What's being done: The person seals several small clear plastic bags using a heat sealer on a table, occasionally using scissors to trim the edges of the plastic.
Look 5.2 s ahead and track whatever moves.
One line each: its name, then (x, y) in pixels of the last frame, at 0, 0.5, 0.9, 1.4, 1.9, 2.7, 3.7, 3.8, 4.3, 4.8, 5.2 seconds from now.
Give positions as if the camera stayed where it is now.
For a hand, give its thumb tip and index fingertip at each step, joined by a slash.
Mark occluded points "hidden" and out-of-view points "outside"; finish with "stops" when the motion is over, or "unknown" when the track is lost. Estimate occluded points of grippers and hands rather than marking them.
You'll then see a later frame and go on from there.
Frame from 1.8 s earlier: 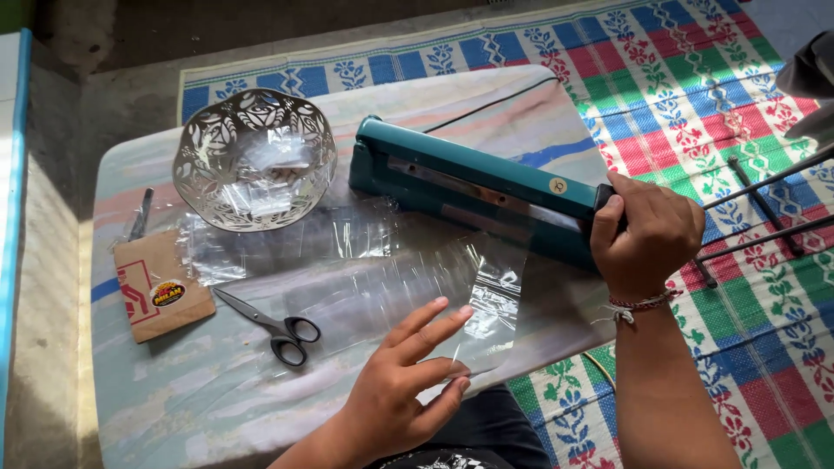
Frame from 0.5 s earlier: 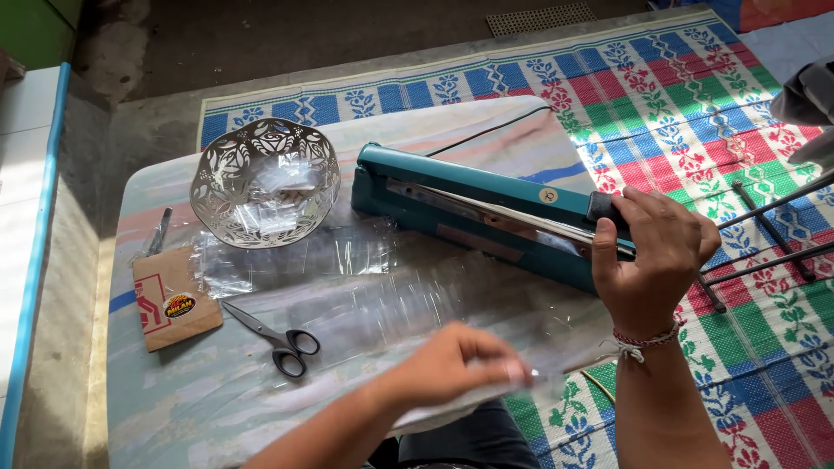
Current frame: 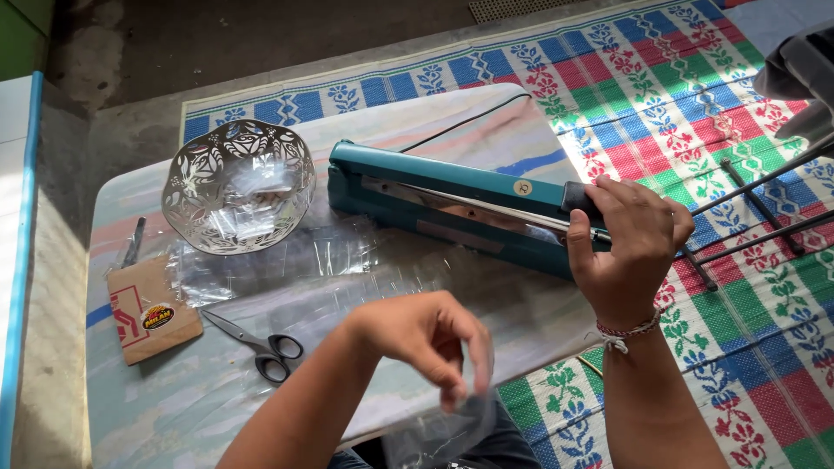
teal heat sealer: (463, 208) (462, 209) (462, 208) (460, 209) (464, 208) (468, 201) (466, 201) (466, 199) (466, 200) (472, 204) (481, 214)
clear plastic bag strip: (450, 423) (486, 272) (480, 271) (476, 275) (474, 290) (467, 312) (466, 307) stops
left hand: (452, 394)/(482, 385) (491, 260)/(488, 255) (483, 241)/(486, 234) (480, 242)/(484, 232) (476, 302)/(465, 273) (454, 386)/(457, 375) (443, 417)/(448, 393) (444, 416)/(448, 392) (440, 413)/(443, 390) stops
right hand: (580, 212)/(586, 191) (573, 215)/(584, 190) (575, 215)/(585, 191) (563, 233)/(577, 205) (567, 235)/(580, 206) (563, 239)/(578, 208) (564, 240)/(581, 209) (564, 241)/(582, 210) (570, 239)/(582, 209) (561, 247)/(587, 212) (504, 288)/(541, 247)

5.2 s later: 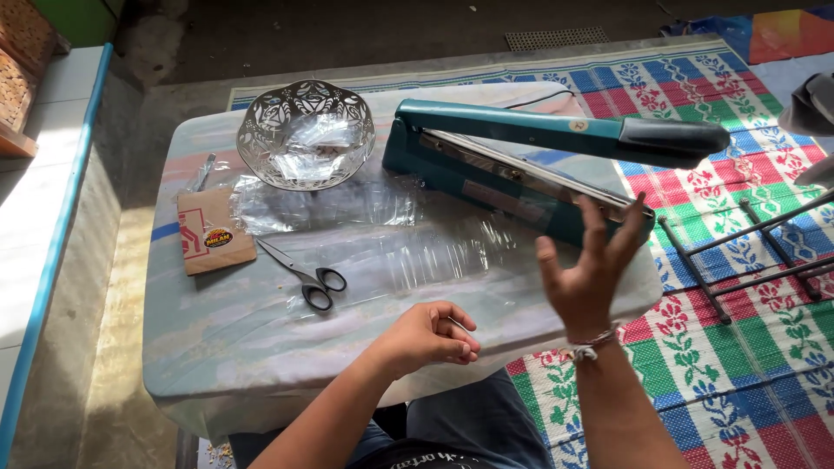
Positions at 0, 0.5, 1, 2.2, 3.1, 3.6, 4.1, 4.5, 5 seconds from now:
clear plastic bag strip: (498, 261) (502, 265) (505, 266) (385, 257) (324, 199) (322, 182) (322, 182) (322, 182) (314, 191)
left hand: (469, 352)/(474, 331) (470, 351)/(473, 330) (471, 349)/(472, 329) (367, 238)/(366, 225) (243, 196)/(241, 201) (244, 199)/(223, 186) (267, 220)/(258, 220) (242, 198)/(235, 198) (243, 183)/(234, 181)
right hand: (543, 239)/(583, 198) (525, 216)/(548, 191) (529, 220)/(552, 198) (446, 304)/(432, 303) (405, 198)/(404, 192) (430, 223)/(438, 207) (407, 271)/(409, 240) (379, 247)/(381, 220) (379, 228)/(377, 202)

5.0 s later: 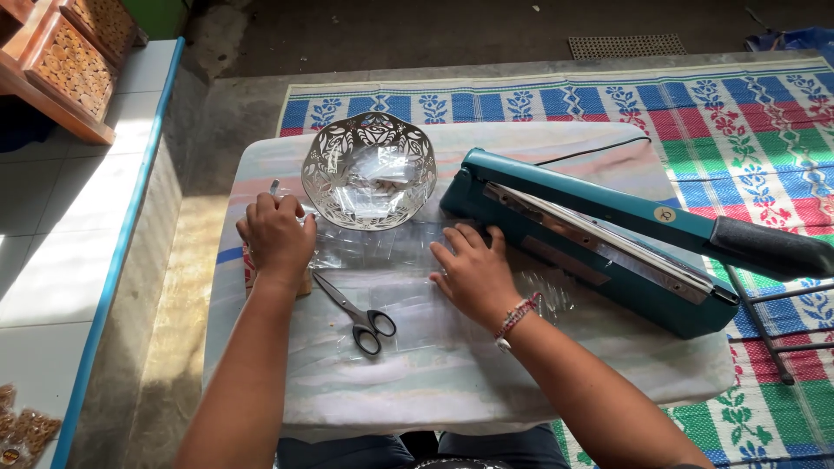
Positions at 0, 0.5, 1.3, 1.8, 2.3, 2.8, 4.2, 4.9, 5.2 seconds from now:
left hand: (305, 216)/(297, 214) (313, 223)/(308, 218) (326, 252)/(317, 234) (326, 250)/(314, 234) (317, 247)/(306, 237) (293, 243)/(286, 230) (336, 255)/(319, 245) (322, 248)/(316, 238) (424, 319)/(422, 295)
right hand: (433, 274)/(434, 247) (413, 248)/(416, 239) (422, 248)/(428, 239) (432, 238)/(430, 237) (432, 235)/(432, 236) (474, 294)/(472, 273) (409, 274)/(424, 238) (487, 315)/(498, 278) (515, 310)/(527, 284)

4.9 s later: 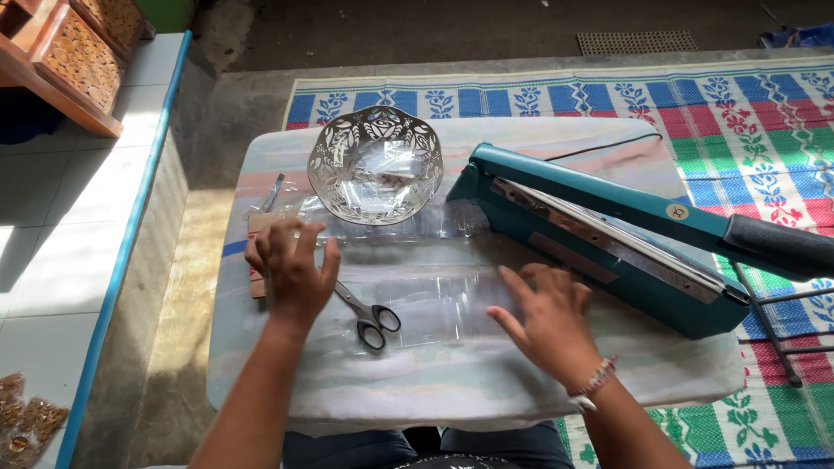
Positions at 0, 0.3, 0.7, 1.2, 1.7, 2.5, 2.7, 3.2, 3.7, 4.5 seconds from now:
clear plastic bag strip: hidden (473, 302) (473, 302) (479, 315) (456, 298) (388, 249) (423, 273) (355, 240) (384, 224) (436, 254)
left hand: (328, 243)/(322, 233) (431, 315)/(428, 291) (469, 327)/(460, 261) (467, 341)/(464, 293) (448, 300)/(441, 264) (347, 244)/(346, 242) (389, 297)/(367, 268) (258, 190)/(262, 191) (340, 181)/(345, 173) (433, 224)/(449, 220)
right hand: (493, 312)/(505, 275) (522, 308)/(535, 281) (500, 317)/(500, 275) (500, 329)/(499, 287) (499, 327)/(492, 293) (485, 326)/(492, 280) (443, 315)/(448, 261) (406, 260)/(397, 246) (443, 274)/(406, 269) (446, 235)/(441, 237)

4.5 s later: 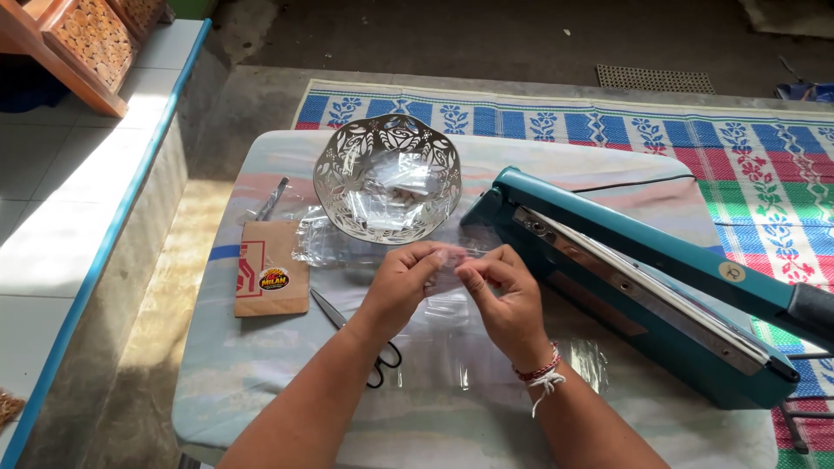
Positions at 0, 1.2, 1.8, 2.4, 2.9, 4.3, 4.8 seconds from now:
clear plastic bag strip: (447, 287) (406, 282) (423, 299) (437, 302) (401, 284) (455, 297) (451, 297)
left hand: (446, 252)/(464, 249) (295, 226)/(294, 223) (314, 221)/(287, 191) (441, 256)/(452, 247) (341, 203)/(352, 194) (450, 268)/(446, 237) (450, 272)/(436, 225)
right hand: (461, 267)/(454, 267) (473, 271)/(463, 272) (466, 271)/(455, 271) (455, 309)/(454, 298) (434, 315)/(437, 316) (465, 265)/(472, 255) (463, 268)/(456, 266)

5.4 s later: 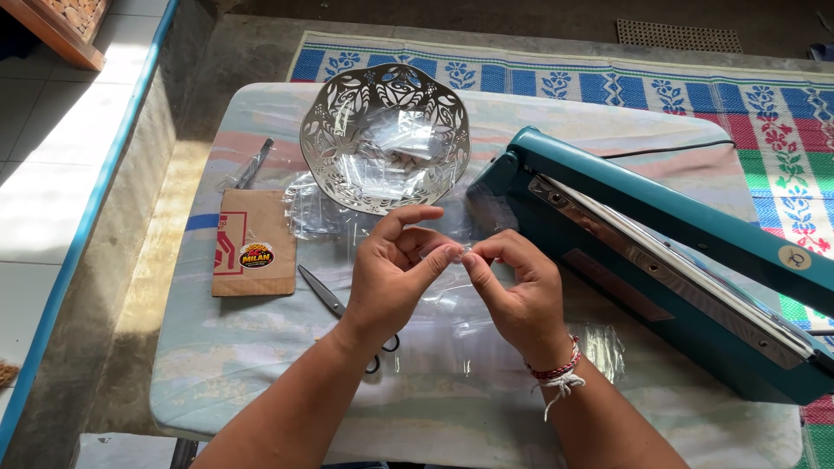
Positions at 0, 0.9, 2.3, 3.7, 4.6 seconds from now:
black-handled scissors: (336, 309) (336, 309) (336, 309) (374, 295) (436, 313)
clear plastic bag strip: (459, 280) (419, 265) (399, 338) (280, 411) (377, 382)
left hand: (456, 250)/(442, 208) (363, 189)/(343, 180) (435, 356)/(443, 387) (293, 361)/(319, 372) (423, 373)/(434, 400)
right hand: (468, 256)/(463, 254) (476, 241)/(469, 241) (442, 320)/(438, 318) (397, 315)/(385, 291) (419, 341)/(427, 313)

